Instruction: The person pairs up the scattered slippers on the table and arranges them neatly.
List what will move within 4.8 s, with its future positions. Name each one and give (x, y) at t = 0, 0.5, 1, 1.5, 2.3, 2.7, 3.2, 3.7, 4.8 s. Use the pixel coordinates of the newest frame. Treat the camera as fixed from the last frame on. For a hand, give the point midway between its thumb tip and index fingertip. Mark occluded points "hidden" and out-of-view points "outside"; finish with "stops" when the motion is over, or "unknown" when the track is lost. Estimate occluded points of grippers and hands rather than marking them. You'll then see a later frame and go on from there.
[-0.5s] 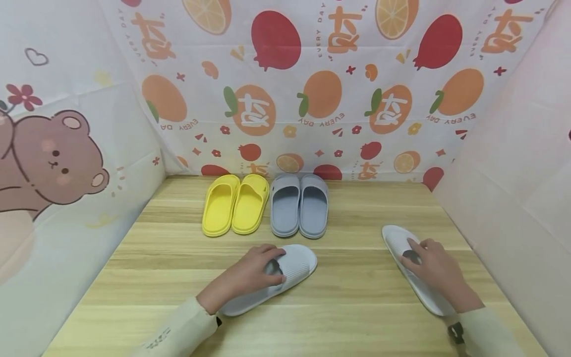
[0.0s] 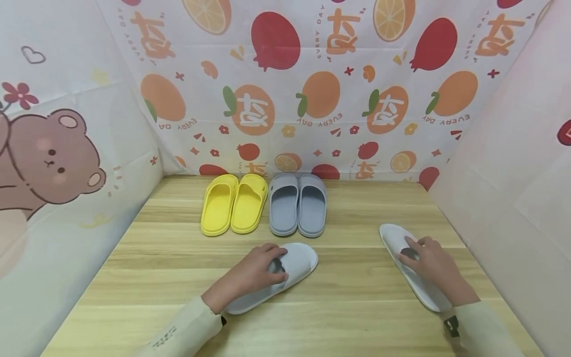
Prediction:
white slipper: (273, 278) (278, 278) (288, 277) (295, 277) (322, 274) (337, 268) (345, 259) (350, 251) (352, 229)
white slipper: (414, 269) (413, 268) (414, 267) (414, 268) (411, 267) (407, 264) (400, 260) (398, 258) (387, 237)
left hand: (272, 264) (278, 265) (288, 263) (296, 262) (322, 254) (332, 243) (337, 238) (341, 230) (340, 209)
right hand: (389, 249) (390, 248) (390, 248) (390, 248) (387, 246) (383, 243) (378, 239) (377, 237) (366, 218)

